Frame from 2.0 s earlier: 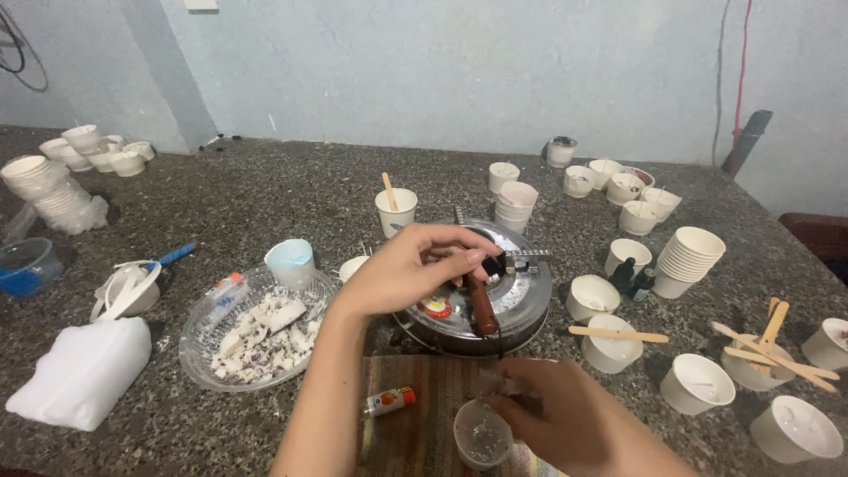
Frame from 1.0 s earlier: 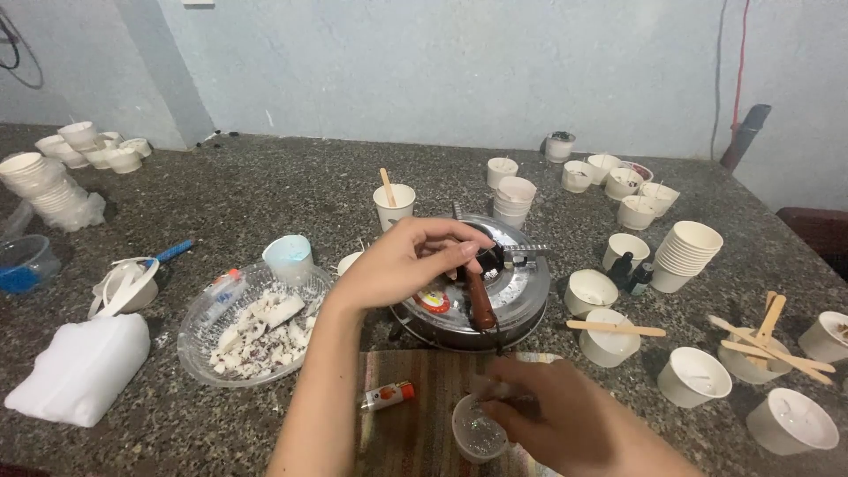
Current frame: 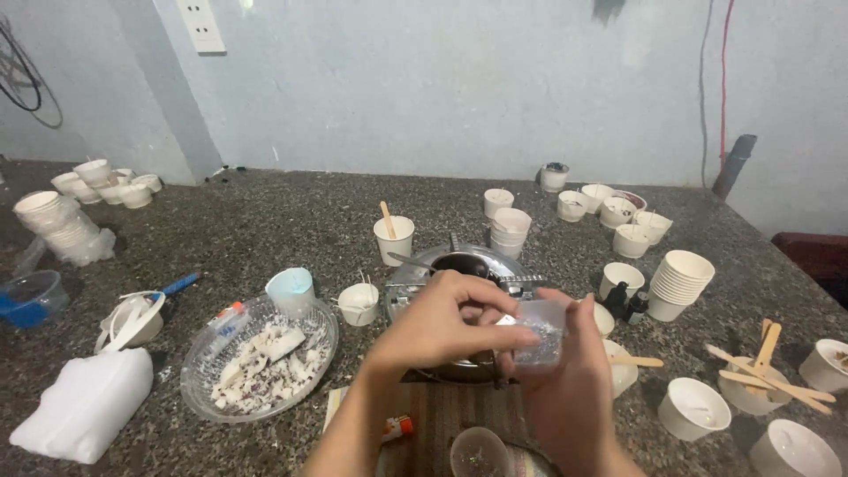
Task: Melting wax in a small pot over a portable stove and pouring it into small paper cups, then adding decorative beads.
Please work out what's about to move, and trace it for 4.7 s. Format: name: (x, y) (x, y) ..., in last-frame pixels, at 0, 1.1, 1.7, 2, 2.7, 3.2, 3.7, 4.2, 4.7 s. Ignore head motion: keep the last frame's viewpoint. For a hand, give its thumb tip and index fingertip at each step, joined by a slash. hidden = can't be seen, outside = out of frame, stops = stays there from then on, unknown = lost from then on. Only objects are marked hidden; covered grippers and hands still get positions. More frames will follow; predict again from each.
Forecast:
metal spoon: (411, 261) (411, 261) (411, 261) (411, 261) (411, 261) (411, 261) (411, 261) (411, 261) (434, 274)
small clear bag of glitter beads: (535, 331) (351, 277) hidden hidden hidden hidden hidden hidden (361, 277)
small translucent cup with glitter: (480, 454) (480, 454) (501, 457) (549, 442) (716, 299) (685, 328) (677, 336) stops
left hand: (536, 343)/(527, 349) (343, 273)/(340, 296) (336, 261)/(348, 266) (372, 241)/(362, 271) (351, 219)/(342, 229) (347, 222)/(344, 225) (360, 219)/(356, 228) (392, 233)/(382, 242) (422, 251)/(422, 254)
right hand: (587, 297)/(534, 293) outside/(467, 394) outside/(496, 398) outside/(546, 381) (687, 313)/(719, 260) (654, 344)/(674, 295) (705, 286)/(710, 230) (468, 340)/(514, 320) (484, 348)/(516, 362)

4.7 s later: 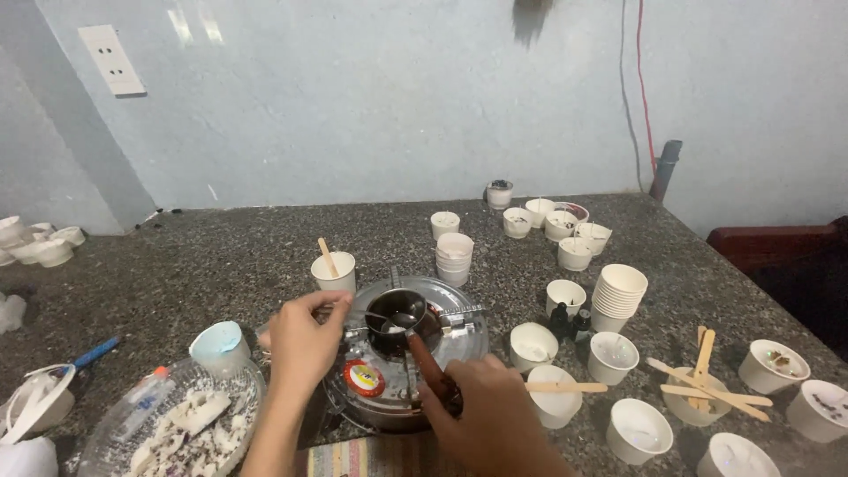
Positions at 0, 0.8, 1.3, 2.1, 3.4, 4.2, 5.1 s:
metal spoon: (371, 315) (384, 318) (385, 312) (390, 316) (387, 316) (363, 310) (378, 316)
left hand: (350, 296)/(353, 298) (353, 288)/(375, 311) (349, 287)/(373, 303) (371, 296)/(392, 300) (359, 290)/(383, 303) (343, 284)/(366, 306) (351, 286)/(374, 312)
right hand: (424, 392)/(457, 404) (406, 406)/(446, 410) (411, 402)/(445, 412) (417, 399)/(446, 409) (410, 405)/(444, 412) (406, 406)/(444, 412) (611, 345)/(603, 304)

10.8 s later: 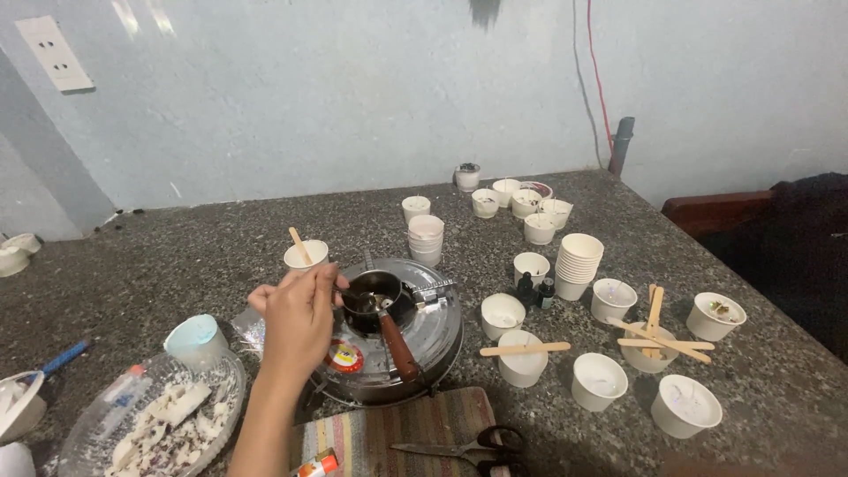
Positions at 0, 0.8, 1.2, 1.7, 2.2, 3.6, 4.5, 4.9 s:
paper cup candle with purple petals: hidden (778, 360) (744, 358) stops
left hand: (329, 265)/(346, 291) (329, 269)/(355, 288) (329, 271)/(355, 290) (346, 277)/(361, 274) (333, 270)/(354, 293) (328, 272)/(344, 283) (342, 278)/(362, 287) (345, 283)/(354, 281)

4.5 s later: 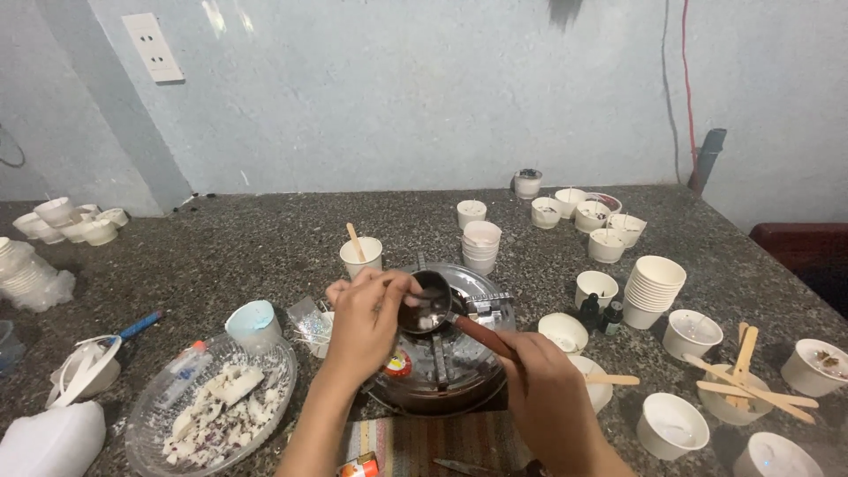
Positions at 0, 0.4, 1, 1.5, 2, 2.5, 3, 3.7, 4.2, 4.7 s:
metal spoon: (416, 297) (412, 294) (405, 297) (408, 303) (411, 306) (413, 310) (413, 307) (400, 299) (405, 307) (398, 298)
left hand: (401, 280)/(418, 291) (403, 285)/(411, 284) (395, 280)/(406, 287) (397, 282)/(408, 297) (393, 278)/(409, 299) (397, 279)/(414, 302) (394, 278)/(411, 302) (387, 271)/(403, 293) stops
right hand: (504, 357)/(495, 331) (504, 358)/(496, 333) (503, 359)/(496, 334) (506, 360)/(500, 335) (504, 358)/(501, 330) (505, 358)/(498, 332) (506, 361)/(499, 336) (497, 370)/(492, 342) (498, 366)/(492, 341) (489, 375)/(488, 348)

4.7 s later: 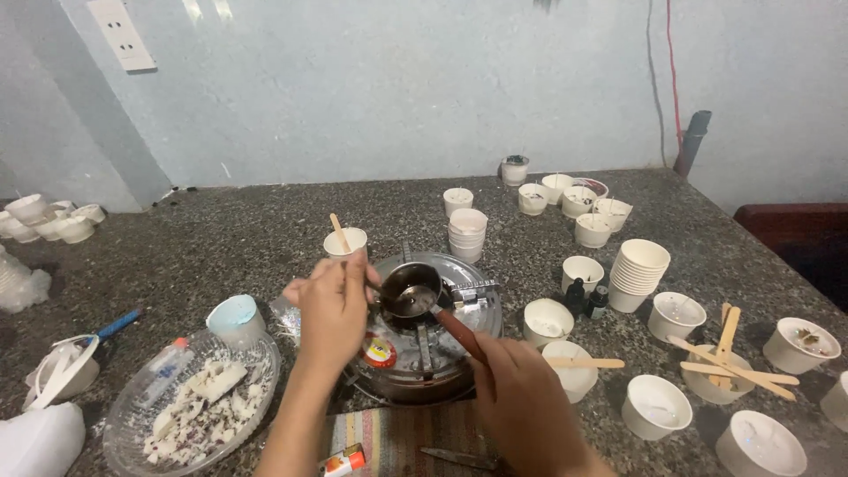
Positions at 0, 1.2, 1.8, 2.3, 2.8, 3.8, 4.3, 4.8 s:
metal spoon: (380, 289) (388, 293) (387, 292) (395, 296) (399, 295) (387, 293) (404, 285) (389, 296)
left hand: (362, 258)/(382, 288) (369, 262)/(385, 288) (369, 261)/(384, 289) (371, 263)/(390, 293) (379, 268)/(396, 294) (368, 264)/(385, 285) (371, 258)/(396, 277) (371, 261)/(386, 292)

